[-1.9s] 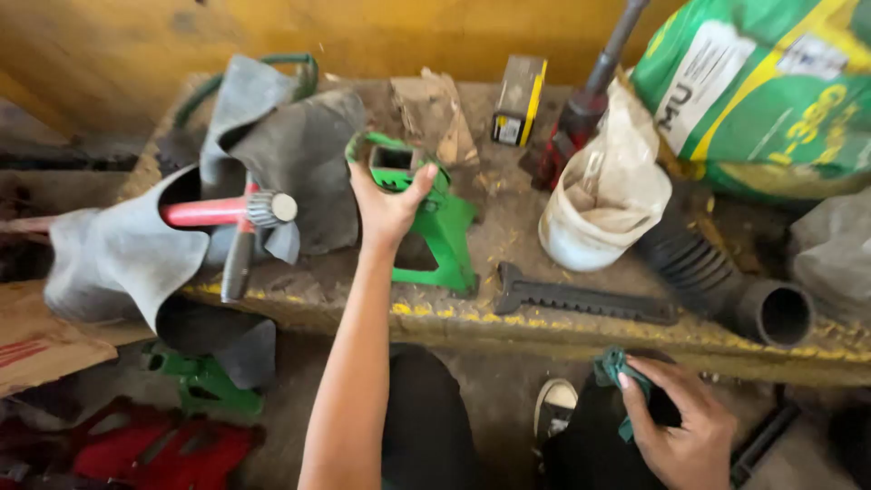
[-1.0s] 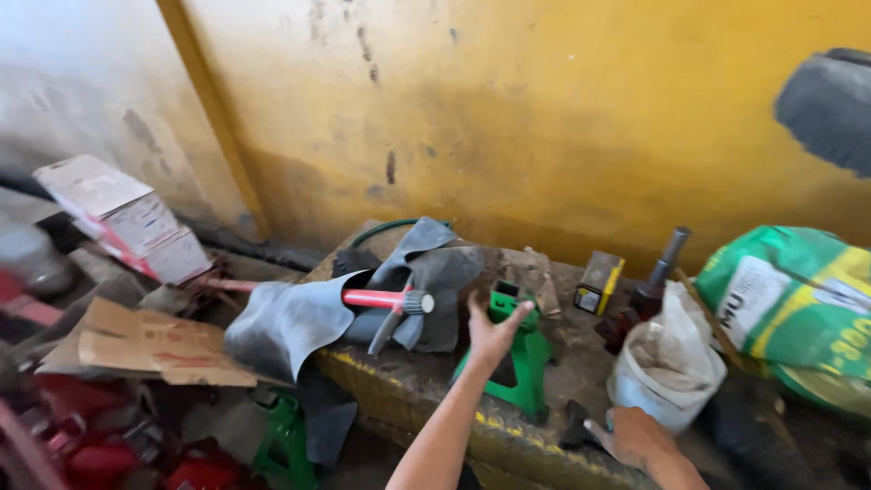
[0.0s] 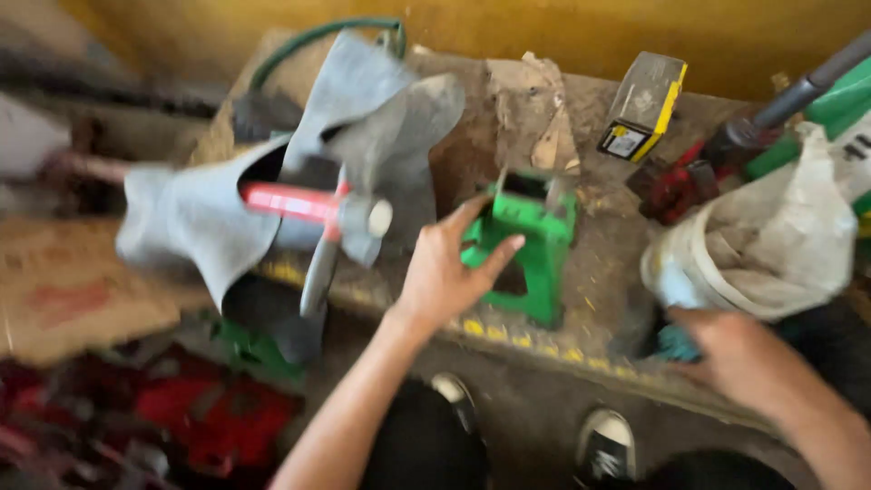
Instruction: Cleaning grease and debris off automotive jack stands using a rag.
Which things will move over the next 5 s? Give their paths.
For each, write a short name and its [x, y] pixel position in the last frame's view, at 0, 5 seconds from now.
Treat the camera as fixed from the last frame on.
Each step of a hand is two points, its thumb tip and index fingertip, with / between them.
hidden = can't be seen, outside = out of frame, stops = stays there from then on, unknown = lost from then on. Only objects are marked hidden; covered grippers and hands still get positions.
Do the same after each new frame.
left hand: [519, 244]/[492, 196] [564, 211]/[560, 197]

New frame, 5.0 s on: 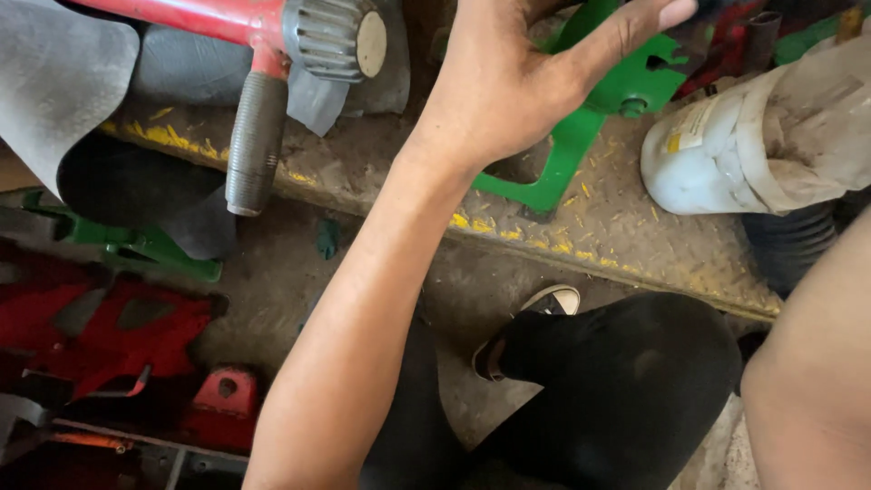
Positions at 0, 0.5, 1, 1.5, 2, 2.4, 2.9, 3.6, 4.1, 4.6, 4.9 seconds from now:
green jack stand base: [588, 120] [585, 125] [582, 130] [587, 117] [576, 116] [573, 113] [552, 81] [478, 84] [405, 127] [236, 285] [201, 341]
dark toothed ratchet bar: hidden hidden [814, 8] outside outside outside outside outside [532, 34] [384, 199] [285, 282]
teal rag: hidden hidden [712, 71] hidden hidden hidden [737, 37] hidden hidden hidden [567, 130]

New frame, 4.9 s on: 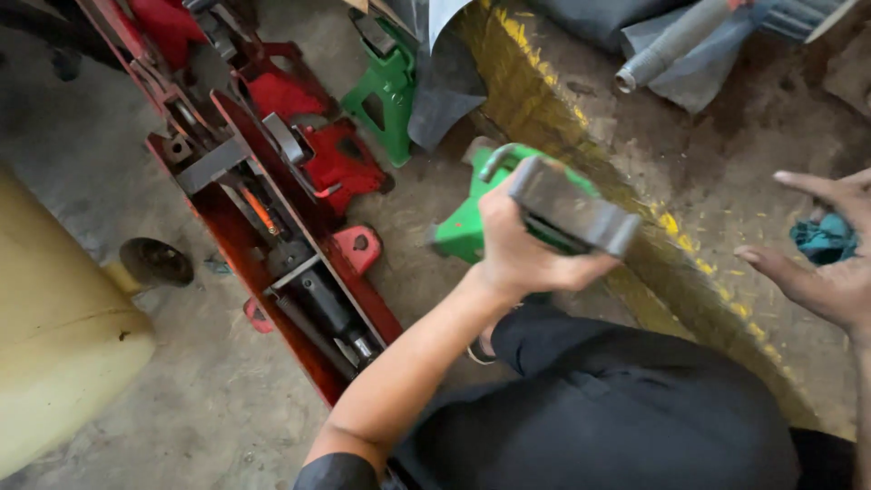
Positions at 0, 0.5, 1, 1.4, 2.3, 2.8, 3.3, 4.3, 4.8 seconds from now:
green jack stand base: [483, 211] [416, 227] [430, 214] [434, 195] [469, 203] [454, 204] stops
dark toothed ratchet bar: [574, 208] [459, 222] [481, 214] [482, 200] [478, 191] [458, 185] stops
teal rag: [823, 240] [773, 271] [782, 296] [766, 288] hidden hidden hidden [730, 236] [810, 231]
red jack stand base: [340, 163] [340, 163] [340, 163] [340, 163] [340, 163] [340, 163] [336, 162] [302, 180] [529, 276]
gray toothed ratchet bar: [286, 140] [286, 140] [286, 140] [286, 140] [286, 140] [286, 140] [261, 138] [214, 78] outside
left hand: [618, 240]/[574, 188] [495, 243]/[467, 206] [508, 234]/[488, 204] [504, 231]/[486, 186] [491, 219]/[474, 169] [317, 171]/[240, 162] [315, 151]/[274, 132] [331, 111]/[297, 89] [610, 78]/[599, 82]
right hand: [739, 251]/[791, 196] [715, 261]/[742, 239] [748, 284]/[779, 262] [731, 277]/[778, 252] unknown

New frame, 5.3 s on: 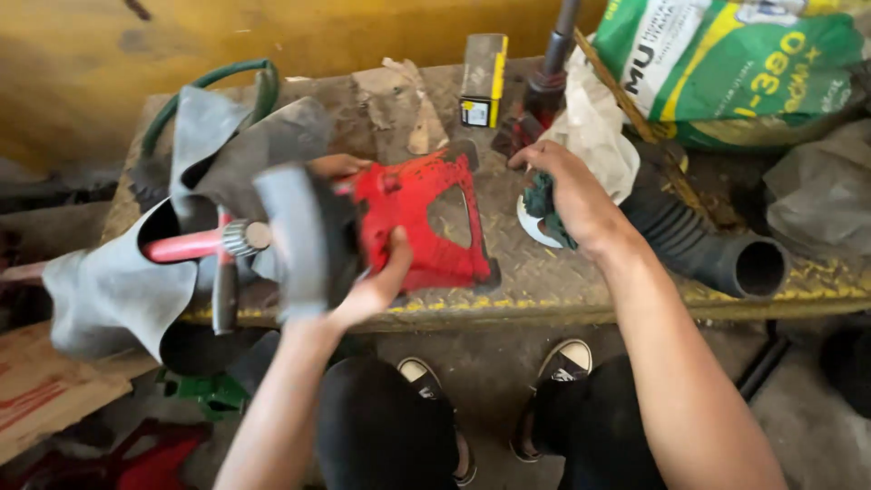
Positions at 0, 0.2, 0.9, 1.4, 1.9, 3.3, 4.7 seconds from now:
teal rag: [544, 204] [537, 198] hidden hidden [485, 240] [485, 265] [466, 209]
red jack stand base: [419, 225] [454, 206] [443, 248] [451, 241] [445, 230] [441, 213] [383, 176]
gray toothed ratchet bar: [302, 242] [391, 194] [431, 152] [442, 142] [431, 135] [451, 90] [351, 249]
left hand: [397, 243]/[375, 209] [442, 201]/[410, 164] [463, 187]/[431, 156] [490, 172]/[443, 132] [486, 148]/[444, 122] [522, 93]/[465, 55] [328, 208]/[382, 159]
right hand: [531, 154]/[514, 167] [550, 170]/[531, 159] [467, 202]/[456, 183] [487, 220]/[479, 197] [492, 244]/[486, 223] [468, 233]/[471, 261] [478, 208]/[456, 187]

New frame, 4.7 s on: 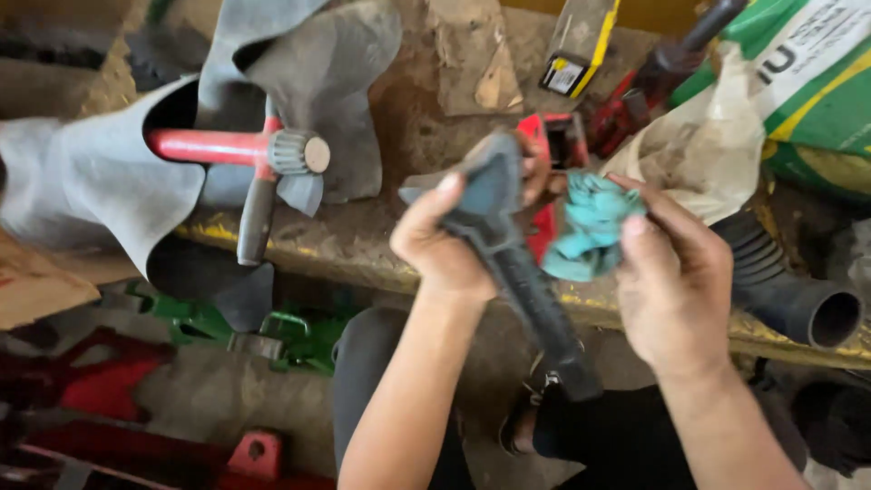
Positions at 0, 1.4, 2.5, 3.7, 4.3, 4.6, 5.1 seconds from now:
teal rag: [592, 225] [474, 251] [505, 278] [481, 284] [474, 282] [483, 287] [500, 291]
gray toothed ratchet bar: [510, 259] [489, 300] [464, 298] [444, 265] [445, 252] [437, 248] [435, 236]
left hand: [443, 188]/[512, 144] [409, 159]/[486, 152] [390, 175]/[469, 186] [364, 163]/[429, 138] [367, 153]/[429, 130] [349, 154]/[411, 118] [338, 157]/[387, 122]
right hand: [612, 228]/[583, 196] [494, 278]/[495, 254] [502, 270]/[515, 242] [487, 305]/[476, 279] [481, 280]/[480, 262] [498, 273]/[495, 249] [504, 283]/[497, 249]

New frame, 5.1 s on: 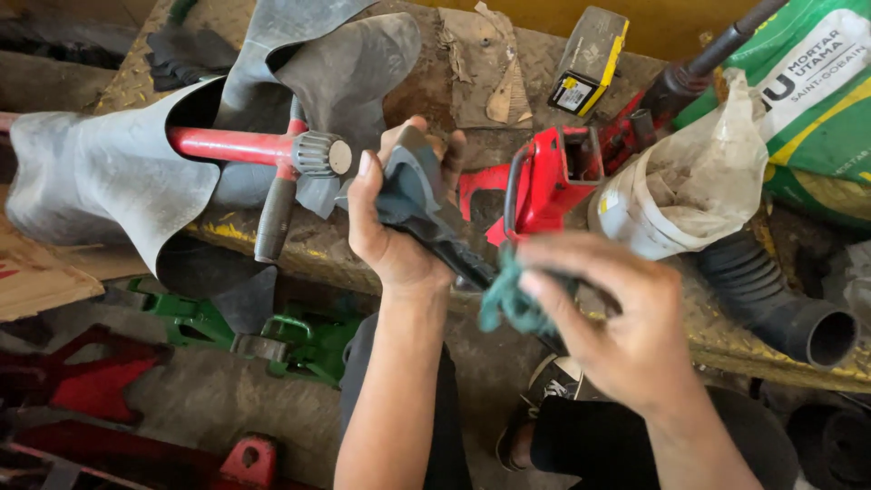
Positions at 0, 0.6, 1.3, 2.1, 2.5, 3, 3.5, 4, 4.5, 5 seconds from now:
teal rag: [517, 297] [518, 282] [530, 295] [540, 300] [552, 299] [550, 306] [564, 323] [572, 326] [556, 318] [579, 312]
gray toothed ratchet bar: [452, 242] [454, 245] [455, 246] [452, 244] [450, 247] [443, 241] [445, 242] [429, 242] [434, 239] [437, 237]
left hand: [358, 163]/[407, 130] [361, 161]/[412, 130] [362, 156]/[411, 120] [341, 160]/[387, 119] [351, 161]/[402, 123] [339, 167]/[382, 123] [336, 160]/[366, 128] [317, 160]/[345, 125] [312, 160]/[330, 119] [310, 160]/[302, 118]
right hand: [521, 289]/[516, 256] [520, 308]/[515, 260] [527, 311]/[521, 262] [532, 299]/[525, 259] [544, 304]/[525, 259] [537, 300]/[534, 262] [573, 319]/[539, 280] [550, 332]/[538, 285] [568, 331]/[537, 283] [553, 308]/[549, 267]

